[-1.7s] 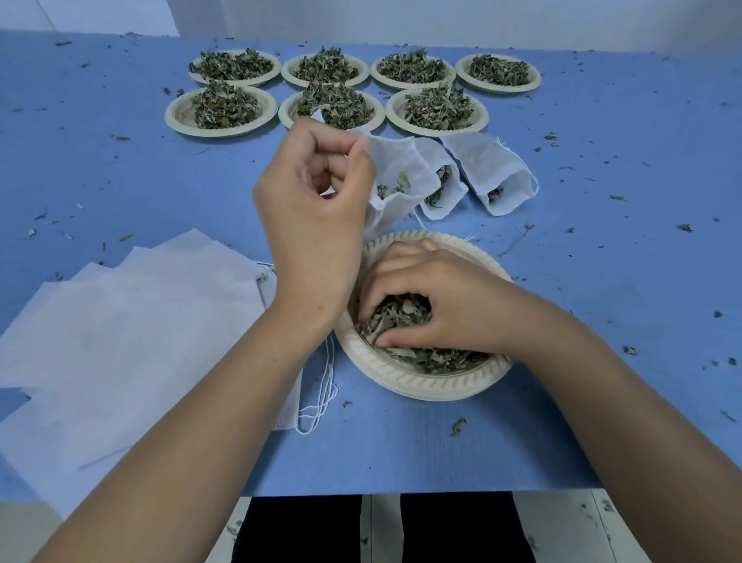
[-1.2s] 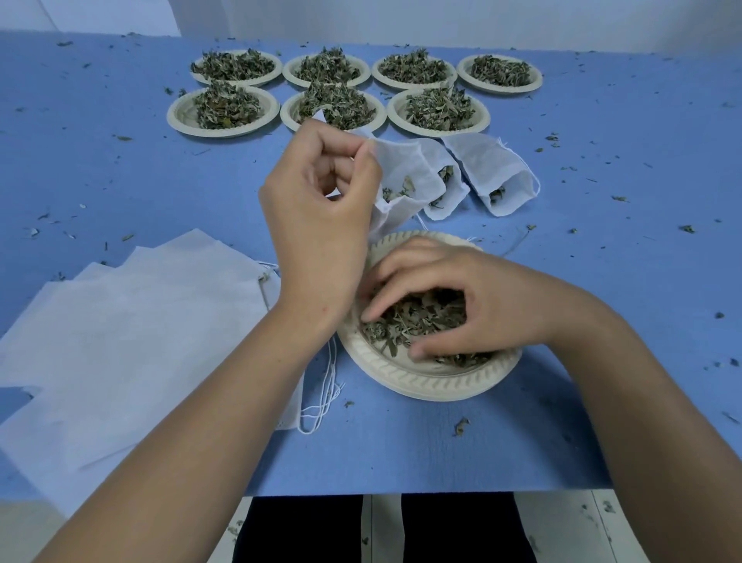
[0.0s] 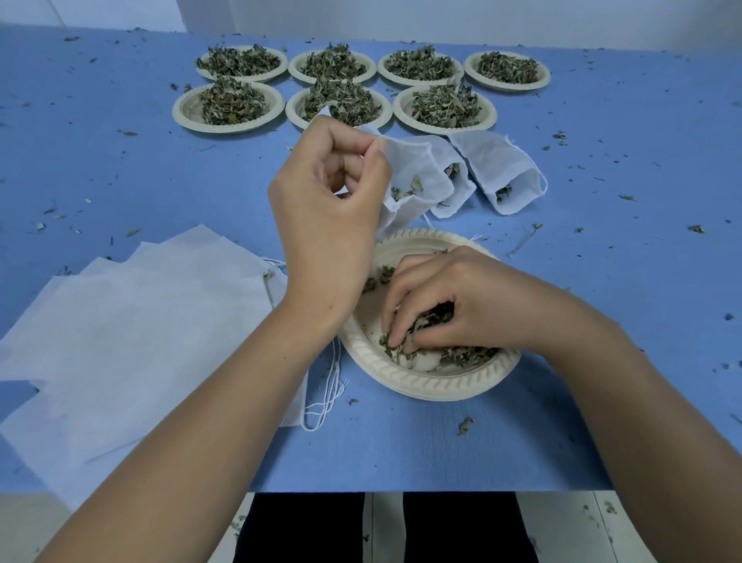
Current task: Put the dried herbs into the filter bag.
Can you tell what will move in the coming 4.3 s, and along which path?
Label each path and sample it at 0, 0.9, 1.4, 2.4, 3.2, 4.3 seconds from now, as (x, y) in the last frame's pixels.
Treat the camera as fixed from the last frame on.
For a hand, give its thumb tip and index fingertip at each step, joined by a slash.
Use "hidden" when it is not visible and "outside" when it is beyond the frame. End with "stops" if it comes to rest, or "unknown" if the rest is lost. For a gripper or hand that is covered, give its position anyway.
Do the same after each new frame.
white filter bag: (408, 183) (424, 207) (428, 215) (429, 224) (431, 201) (412, 187)
dried herbs: (431, 331) (465, 213) (466, 233) (443, 233) (455, 318) (430, 323)
left hand: (374, 142)/(377, 157) (417, 172)/(418, 184) (425, 183)/(425, 197) (432, 185)/(429, 199) (425, 168)/(423, 185) (381, 148)/(388, 163)
right hand: (402, 348)/(390, 344) (433, 211)/(433, 191) (430, 225)/(440, 226) (447, 222)/(438, 234) (450, 205)/(427, 248) (423, 363)/(387, 314)

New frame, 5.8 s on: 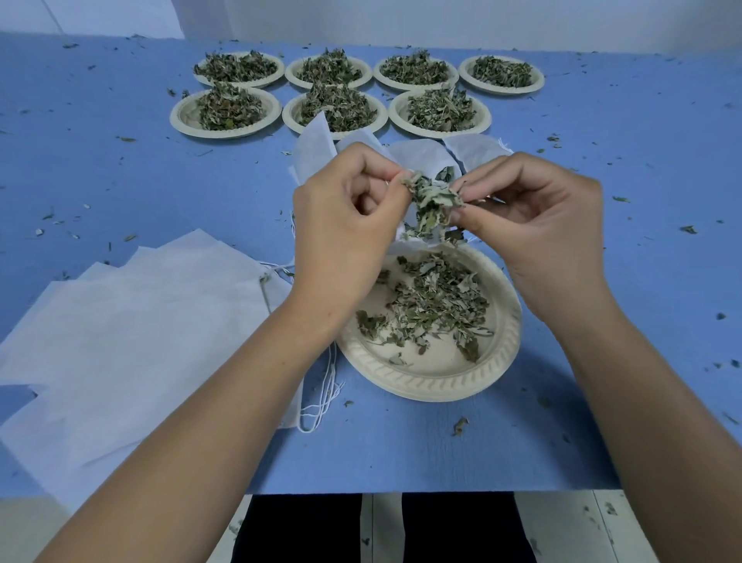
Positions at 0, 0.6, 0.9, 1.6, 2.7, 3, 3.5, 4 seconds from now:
white filter bag: (415, 221) (416, 227) (419, 229) (411, 224) (418, 222) (411, 218) (426, 223) (416, 197)
dried herbs: (432, 205) (429, 208) (427, 229) (440, 211) (434, 209) (428, 209) (433, 302) (433, 302)
left hand: (402, 177)/(404, 188) (406, 175)/(408, 187) (416, 187)/(417, 200) (404, 172)/(407, 185) (421, 179)/(423, 189) (401, 174)/(405, 188) (420, 182)/(420, 197) (389, 164)/(395, 178)
right hand: (440, 216)/(466, 182) (432, 217)/(450, 205) (427, 220)/(424, 208) (425, 221)/(464, 191) (409, 217)/(419, 192) (420, 220)/(426, 203) (423, 236)/(421, 243) (478, 200)/(429, 222)

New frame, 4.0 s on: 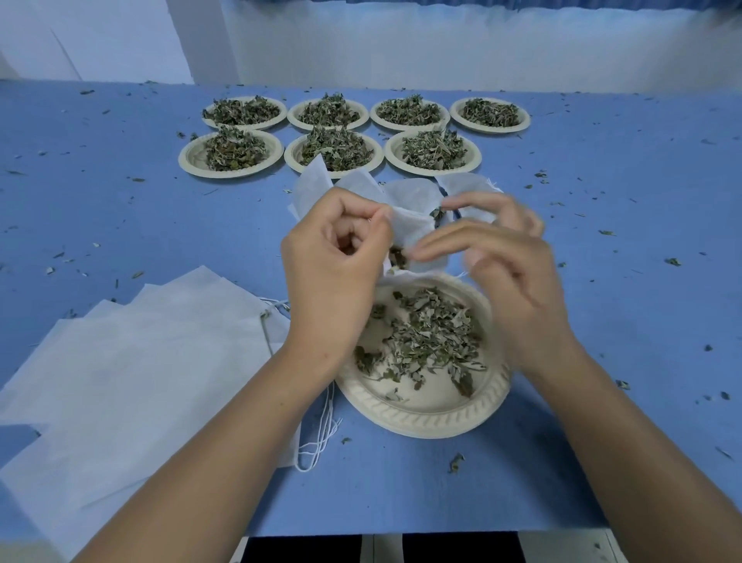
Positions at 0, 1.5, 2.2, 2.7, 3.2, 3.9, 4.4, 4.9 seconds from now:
white filter bag: (408, 241) (428, 264) (413, 259) (420, 257) (397, 246) (411, 256) (415, 253) (418, 252)
dried herbs: (427, 339) (421, 268) (404, 344) (404, 344) (404, 344) (442, 252) (428, 268) (421, 266)
left hand: (383, 211)/(388, 225) (415, 233)/(417, 243) (404, 227)/(406, 241) (400, 226)/(403, 238) (368, 206)/(375, 219) (400, 226)/(405, 239) (400, 224)/(405, 235) (394, 222)/(397, 234)
right hand: (466, 246)/(421, 265) (408, 281)/(410, 258) (406, 278)/(400, 293) (424, 250)/(432, 247) (410, 328)/(407, 294) (435, 260)/(443, 225) (423, 276)/(420, 234) (479, 254)/(443, 257)

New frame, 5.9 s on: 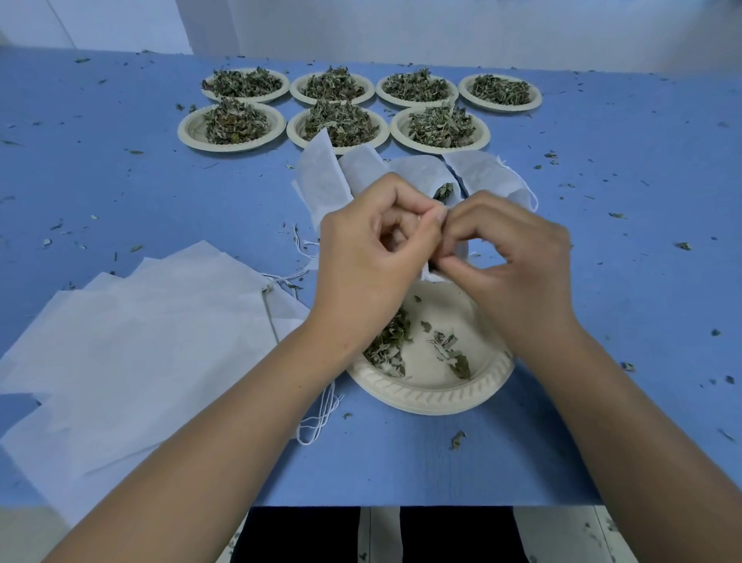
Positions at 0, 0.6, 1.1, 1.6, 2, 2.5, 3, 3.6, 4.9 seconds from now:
white filter bag: (443, 250) (416, 224) (416, 221) (417, 222) (415, 221) (422, 249) (434, 249) (443, 244) (412, 224)
dried herbs: (391, 342) (391, 342) (377, 318) (393, 339) (451, 250) (435, 250) hidden hidden (377, 319)
left hand: (432, 210)/(430, 221) (388, 185)/(393, 198) (386, 179)/(391, 194) (390, 181)/(391, 197) (396, 187)/(398, 202) (416, 202)/(415, 214) (430, 217)/(430, 227) (431, 220)/(432, 231) (384, 185)/(387, 197)
right hand: (431, 237)/(436, 248) (479, 258)/(475, 310) (417, 333)/(399, 348) (379, 354)/(367, 347) (429, 260)/(428, 232) (426, 256)/(412, 225) (436, 249)/(424, 259) (418, 270)/(401, 282) (359, 347)/(356, 323)

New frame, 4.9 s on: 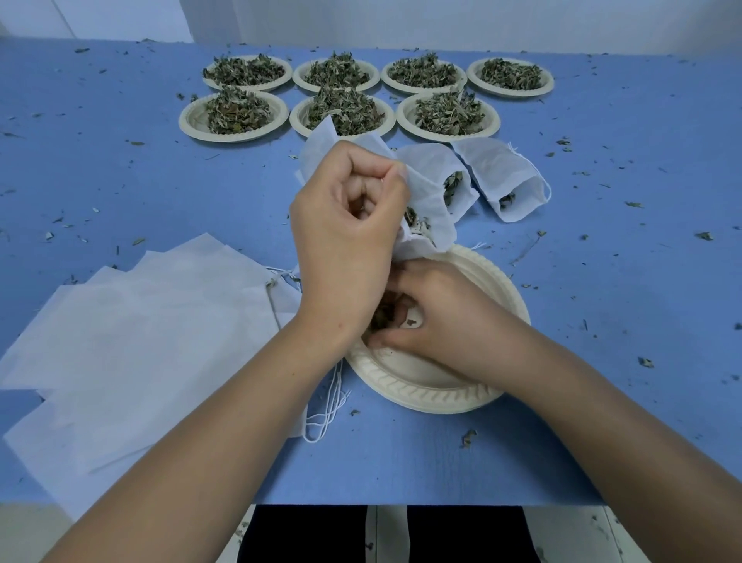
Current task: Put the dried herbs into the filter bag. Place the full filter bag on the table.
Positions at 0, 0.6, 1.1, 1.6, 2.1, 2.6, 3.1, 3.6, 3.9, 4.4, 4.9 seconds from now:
white filter bag: (420, 215) (422, 212) (429, 228) (455, 244) (297, 127) (295, 193) (262, 186) stops
paper plate of dried herbs: (448, 117) (448, 117) (448, 117) (448, 117) (448, 117) (448, 117) (446, 110) (462, 113) (455, 45) (423, 211) (430, 303)
dried herbs: (385, 313) (449, 236) (432, 232) hidden hidden hidden hidden hidden hidden hidden hidden
left hand: (391, 173)/(395, 185) (403, 178)/(404, 191) (420, 187)/(421, 201) (454, 210)/(452, 220) (278, 94)/(284, 96) (300, 129)/(293, 142) (420, 176)/(420, 152) (419, 179)/(421, 146) (403, 105)/(406, 117) (353, 192)/(358, 213) (331, 268)/(311, 303)
right hand: (366, 342)/(363, 318) (426, 265)/(442, 242) (439, 227)/(431, 218) (419, 264)/(413, 253) (276, 175)/(269, 122) (324, 171)/(294, 168) (471, 137)/(466, 147) (473, 123)/(459, 126) (484, 66)/(460, 71) (436, 262)/(422, 258) (375, 399)/(397, 376)

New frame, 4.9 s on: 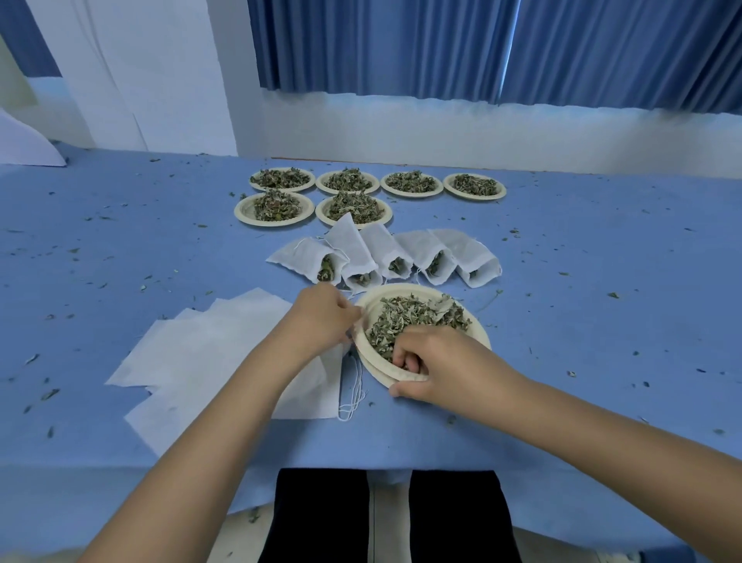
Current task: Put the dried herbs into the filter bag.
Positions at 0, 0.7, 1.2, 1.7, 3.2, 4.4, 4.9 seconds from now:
white filter bag: (226, 354) (254, 345) (382, 279) (394, 295) (404, 291) (388, 270) (391, 267)
paper plate of dried herbs: (420, 329) (422, 344) stops
left hand: (353, 307)/(341, 328) (323, 275)/(332, 284) (406, 249)/(405, 257) (413, 242)/(416, 250) (406, 261)/(409, 253) (380, 276)/(379, 287) (407, 294)/(410, 291)
right hand: (385, 389)/(400, 371) (387, 280)/(390, 296) (413, 269)/(410, 266) (408, 258)/(422, 281) (416, 253)/(421, 267) (423, 332)/(416, 323) (423, 284)/(422, 267)

